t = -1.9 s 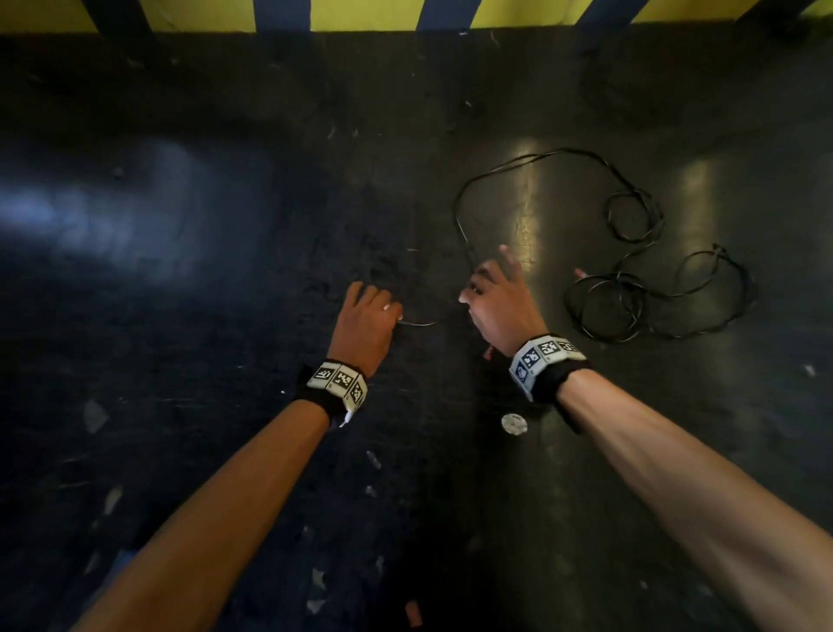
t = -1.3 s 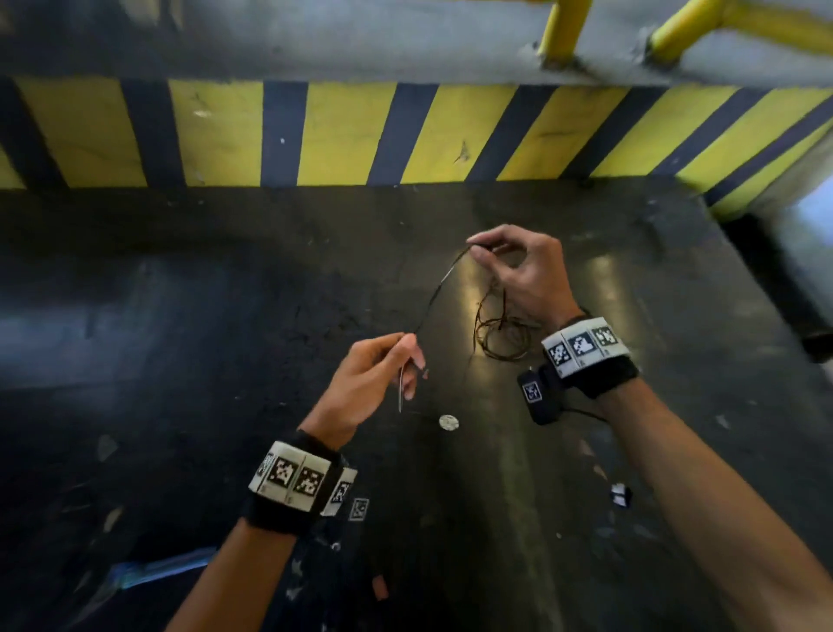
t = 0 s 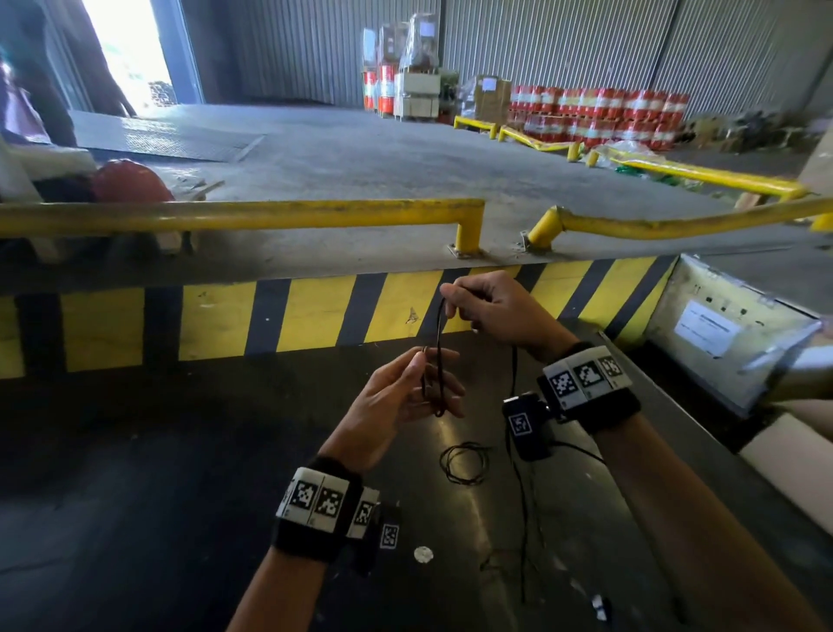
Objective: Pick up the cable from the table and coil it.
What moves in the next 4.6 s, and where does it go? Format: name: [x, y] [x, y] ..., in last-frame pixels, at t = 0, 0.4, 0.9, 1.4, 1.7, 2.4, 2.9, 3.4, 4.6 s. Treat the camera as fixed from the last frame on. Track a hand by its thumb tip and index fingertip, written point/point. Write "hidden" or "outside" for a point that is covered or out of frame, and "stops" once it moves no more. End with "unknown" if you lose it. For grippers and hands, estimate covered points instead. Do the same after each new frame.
black cable: [475, 430] [458, 428] [441, 410] [439, 377] [444, 377] [416, 347] [379, 315] [397, 348] [410, 378]
left hand: [421, 360]/[453, 360] [425, 346]/[453, 341] [412, 300]/[435, 280] [401, 307]/[417, 287] [424, 329]/[455, 307] [400, 307]/[411, 297] [342, 264]/[367, 235] [398, 327]/[412, 314] [402, 356]/[428, 350]
right hand: [443, 287]/[448, 318] [433, 286]/[438, 314] [415, 329]/[404, 350] [425, 315]/[424, 344] [415, 254]/[429, 287] [431, 274]/[425, 295] [400, 347]/[397, 380] [406, 301]/[412, 323] [414, 258]/[420, 280]

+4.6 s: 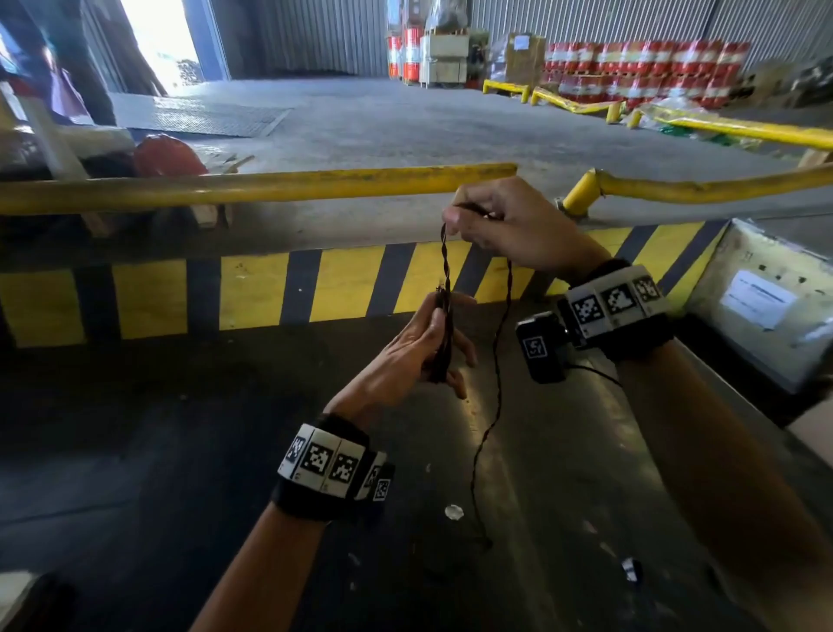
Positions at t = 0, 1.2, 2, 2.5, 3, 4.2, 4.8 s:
black cable: [444, 339] [405, 295] [422, 354] [392, 295] [429, 367] [406, 359] [386, 343]
left hand: [439, 310]/[464, 305] [388, 267]/[426, 251] [414, 336]/[437, 319] [375, 263]/[410, 253] [430, 375]/[435, 352] [385, 333]/[433, 325] [362, 319]/[405, 304]
right hand: [451, 210]/[457, 234] [420, 273]/[411, 303] [427, 228]/[435, 264] [406, 370]/[409, 406] [447, 396]/[449, 408] [441, 372]/[443, 375] [429, 344]/[430, 355]

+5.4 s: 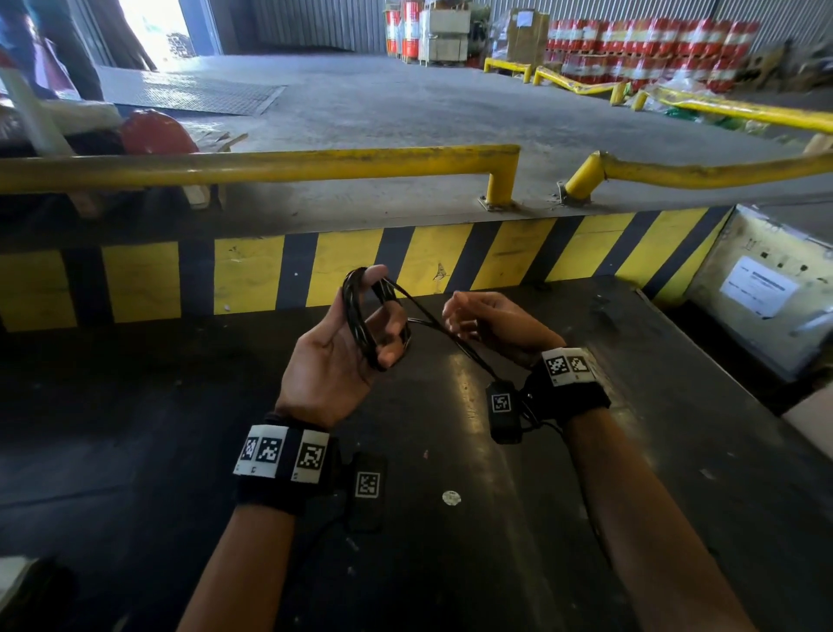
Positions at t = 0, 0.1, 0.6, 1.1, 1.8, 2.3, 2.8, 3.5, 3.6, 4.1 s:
black cable: [375, 318] [372, 317] [365, 274] [358, 279] [347, 294] [338, 318] [406, 346] [410, 365] [420, 382] [444, 404]
left hand: [347, 294]/[392, 277] [345, 291]/[386, 274] [340, 248]/[371, 237] [333, 253]/[362, 239] [326, 272]/[346, 267] [326, 289]/[338, 288] [391, 317]/[436, 320] [413, 348]/[420, 338] [421, 356]/[437, 347] [426, 363]/[440, 402]
right hand: [453, 296]/[445, 320] [456, 288]/[442, 314] [427, 327]/[415, 344] [430, 335]/[407, 305] [417, 377]/[413, 395] [414, 377]/[410, 392] [419, 288]/[429, 307] [423, 360]/[433, 365] [431, 354]/[444, 350] [459, 362]/[449, 351]

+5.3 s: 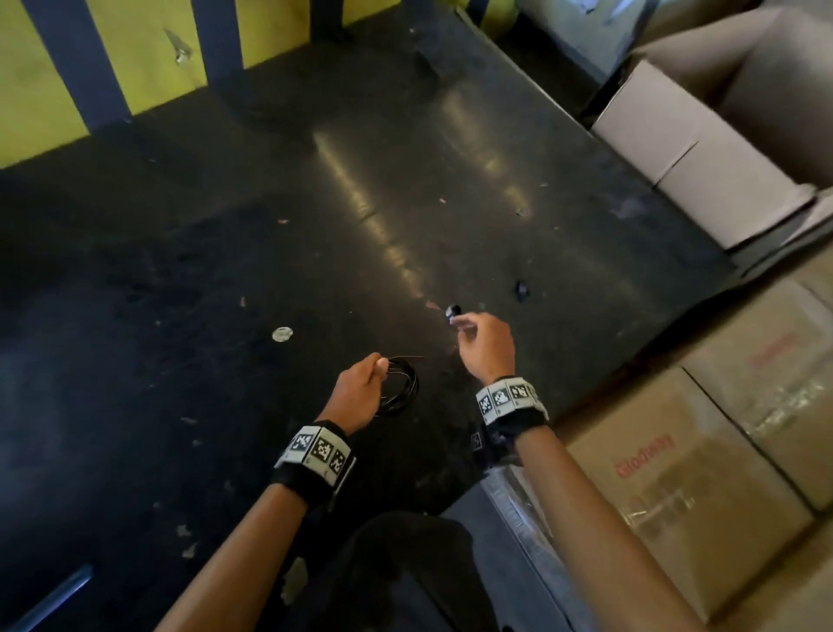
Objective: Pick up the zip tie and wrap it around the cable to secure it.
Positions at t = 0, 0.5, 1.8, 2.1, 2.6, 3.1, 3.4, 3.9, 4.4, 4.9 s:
black cable: [393, 386] [351, 356] [315, 548] [315, 548] [299, 533] [294, 482] [269, 446] [271, 400] [265, 385] [227, 344]
black and white cable tie: [453, 314] [443, 312] [362, 448] [343, 485] [301, 457] [287, 420] [268, 400] [266, 365] [248, 347] [185, 357]
left hand: [384, 357]/[390, 379] [340, 330]/[346, 353] [302, 516]/[305, 540] [296, 520]/[302, 542] [259, 507]/[277, 531] [258, 453]/[259, 464] [237, 413]/[231, 426] [245, 367]/[225, 391] [224, 367]/[220, 388] [195, 382]/[213, 371]
right hand: [461, 334]/[450, 326] [447, 307]/[439, 308] [362, 448]/[351, 448] [329, 495]/[325, 490] [301, 470]/[288, 477] [295, 425]/[280, 426] [297, 444]/[251, 395] [257, 380]/[252, 356] [256, 355]/[250, 340] [272, 329]/[266, 311]

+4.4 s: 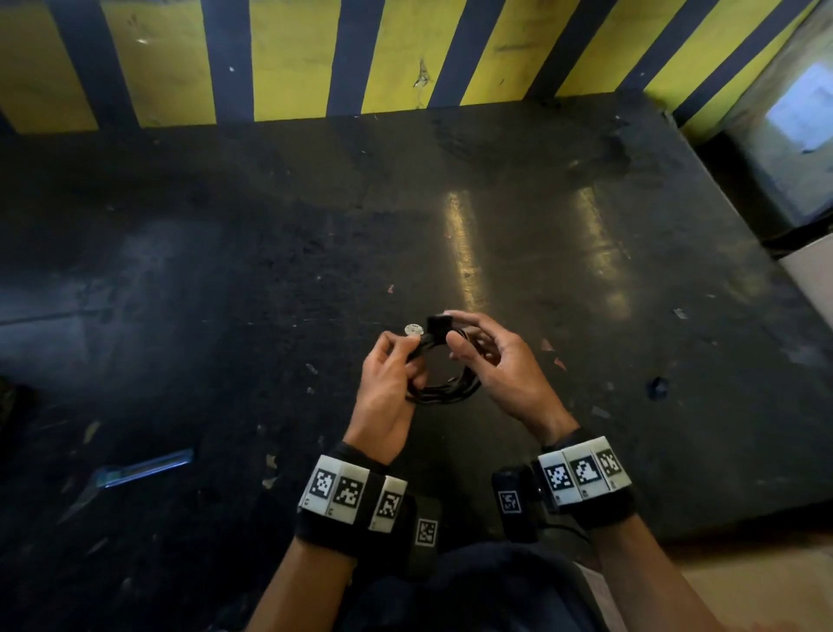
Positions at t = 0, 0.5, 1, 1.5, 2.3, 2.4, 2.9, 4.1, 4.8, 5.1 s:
black cable: [442, 367] [437, 318] [462, 376] [519, 412] [504, 386] [495, 382] [485, 389] [472, 415] [470, 415] [465, 416]
black and white cable tie: [439, 328] [398, 315] [435, 409] [493, 444] [483, 407] [476, 402] [467, 412] [441, 452] stops
black cable tie: [657, 387] [657, 387] [657, 387] [657, 387] [661, 380] [655, 378] [620, 366] [496, 355] [502, 366] [497, 358]
left hand: [415, 337]/[413, 353] [408, 338]/[414, 336] [449, 401]/[436, 336] [505, 394]/[507, 360] [497, 365]/[498, 354] [488, 363]/[489, 352] [476, 366]/[477, 354] [446, 387]/[455, 366] [443, 389]/[453, 366] [438, 390]/[448, 368]
right hand: [449, 338]/[441, 324] [479, 322]/[473, 305] [488, 363]/[493, 334] [539, 394]/[540, 376] [651, 377]/[666, 374] [644, 375]/[656, 373] [615, 364]/[602, 350] [484, 344]/[473, 336] [491, 373]/[494, 363] [501, 359]/[488, 352]

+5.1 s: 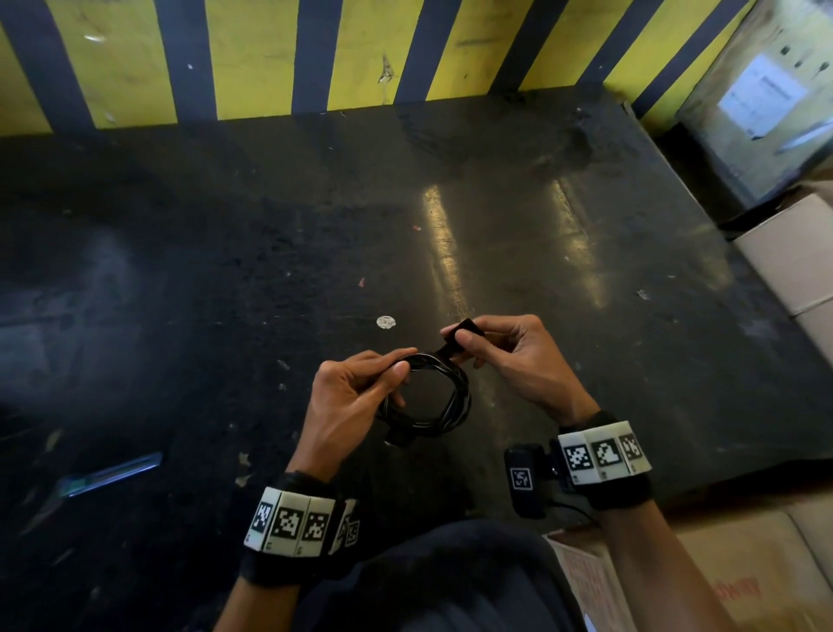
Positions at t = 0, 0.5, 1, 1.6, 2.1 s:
black cable: [427, 395] [422, 392] [433, 390] [409, 379] [387, 309]
black and white cable tie: [400, 434] [396, 431] [410, 430] [380, 386] [362, 313]
black cable tie: [458, 337] [438, 355] [454, 355] [434, 362] [405, 290]
left hand: [400, 370]/[409, 349] [399, 369]/[404, 347] [409, 371]/[408, 345] [384, 385]/[382, 402] [365, 311]/[360, 327]
right hand: [461, 338]/[448, 332] [441, 394]/[423, 351] [437, 345]/[455, 362] [434, 366]/[436, 365] [412, 300]/[413, 301]

